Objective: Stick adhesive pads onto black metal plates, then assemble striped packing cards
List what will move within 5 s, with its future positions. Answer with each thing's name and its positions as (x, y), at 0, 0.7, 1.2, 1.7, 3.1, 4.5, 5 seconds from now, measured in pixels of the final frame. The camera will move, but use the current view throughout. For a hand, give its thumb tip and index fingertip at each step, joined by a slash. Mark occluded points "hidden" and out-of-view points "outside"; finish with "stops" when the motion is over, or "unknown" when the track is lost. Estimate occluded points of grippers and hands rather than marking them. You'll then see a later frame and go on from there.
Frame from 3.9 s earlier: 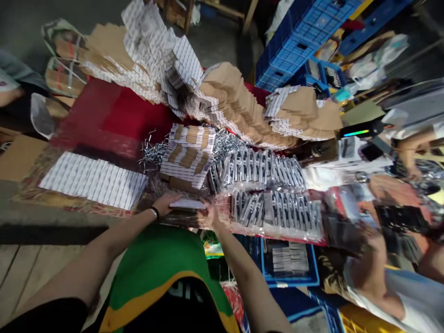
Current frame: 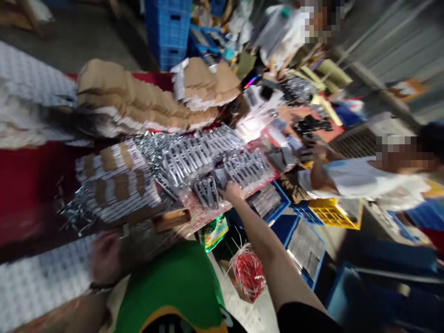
striped cardboard box: (171, 219) (164, 232) (165, 234) (167, 234) hidden hidden hidden
striped cardboard box: hidden hidden hidden hidden (156, 267) (162, 223) (155, 233)
bagged metal plate: (222, 180) (164, 230) hidden hidden hidden hidden hidden
left hand: (131, 236)/(133, 234) (147, 241)/(143, 228) (161, 246)/(161, 227) (170, 246)/(167, 226) (136, 273)/(137, 253) (89, 227)/(85, 230) unknown

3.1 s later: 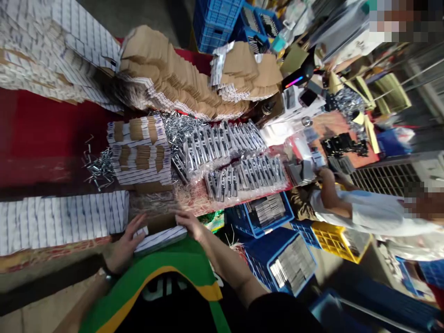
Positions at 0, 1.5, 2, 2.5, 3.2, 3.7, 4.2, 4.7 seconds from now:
striped cardboard box: (161, 233) (171, 199) (164, 205) (172, 215) (174, 209) outside outside outside
row of packed striped boxes: (62, 220) (62, 220) (62, 220) (62, 220) (62, 220) (44, 229) (64, 218) (29, 223)
left hand: (143, 232)/(146, 217) (112, 183)/(108, 184) unknown

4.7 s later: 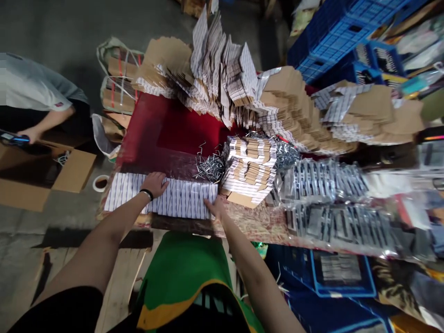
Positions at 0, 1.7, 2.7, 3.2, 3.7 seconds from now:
striped cardboard box: hidden (261, 201) (253, 255) (252, 215) (258, 216)
left hand: (168, 182)/(166, 176) (252, 199)/(242, 190) (249, 256)/(243, 246) unknown
right hand: (205, 199)/(212, 196) (270, 217)/(277, 196) (261, 254)/(255, 239) (245, 221)/(243, 219) (298, 183)/(295, 178)

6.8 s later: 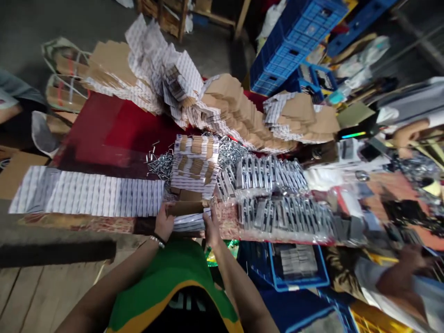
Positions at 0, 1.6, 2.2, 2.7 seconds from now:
striped cardboard box: (187, 216) (203, 210) (197, 211) (195, 219)
bagged metal plate: hidden (244, 173) (200, 224) hidden
left hand: (173, 211)/(173, 204) (158, 171)/(154, 171) (188, 216)/(191, 208) (185, 220)/(190, 208)
right hand: (204, 218)/(205, 206) (239, 179)/(242, 175) (205, 226)/(207, 216) (207, 225)/(204, 210)

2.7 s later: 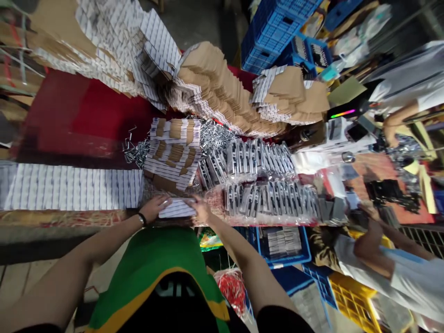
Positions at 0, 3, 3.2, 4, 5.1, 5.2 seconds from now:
striped cardboard box: hidden (172, 233) (163, 231) (190, 197) (179, 206) (182, 206)
bagged metal plate: hidden hidden hidden (237, 163) (179, 205) (182, 206)
right hand: (189, 213)/(186, 199) (173, 229)/(174, 223) (170, 236)/(172, 223) (226, 174)/(228, 173) unknown

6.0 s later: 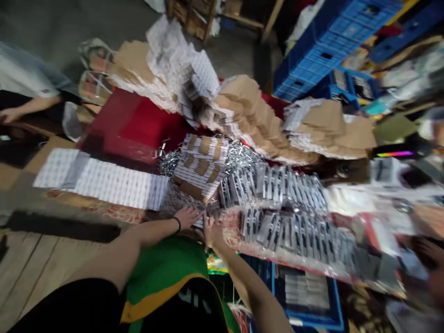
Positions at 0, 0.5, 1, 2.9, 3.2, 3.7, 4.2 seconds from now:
striped cardboard box: (199, 221) (85, 175) hidden hidden hidden hidden hidden
striped cardboard box: hidden (193, 190) (190, 200) (204, 214) (204, 214) (195, 215) (194, 221)
bagged metal plate: hidden hidden hidden (229, 184) (229, 184) (195, 214) hidden
left hand: (194, 231)/(204, 216) (95, 184)/(85, 178) (174, 197)/(172, 184) unknown
right hand: (200, 228)/(204, 215) (199, 192)/(220, 183) (199, 219)/(205, 198) (234, 192)/(235, 190) (226, 193)/(234, 194) (204, 226)/(205, 220) (202, 238)/(202, 217)

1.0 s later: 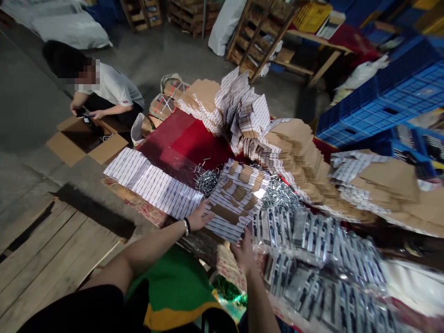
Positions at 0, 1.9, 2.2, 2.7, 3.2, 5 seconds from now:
striped cardboard box: (225, 223) (234, 241) (234, 241) (223, 239) (220, 244) hidden
bagged metal plate: hidden (266, 217) (266, 218) (224, 238) hidden hidden
right hand: (233, 246)/(241, 225) (271, 228)/(271, 225) (261, 226)/(269, 229) (233, 255)/(234, 248) (227, 266)/(230, 243) (238, 247)/(239, 237)

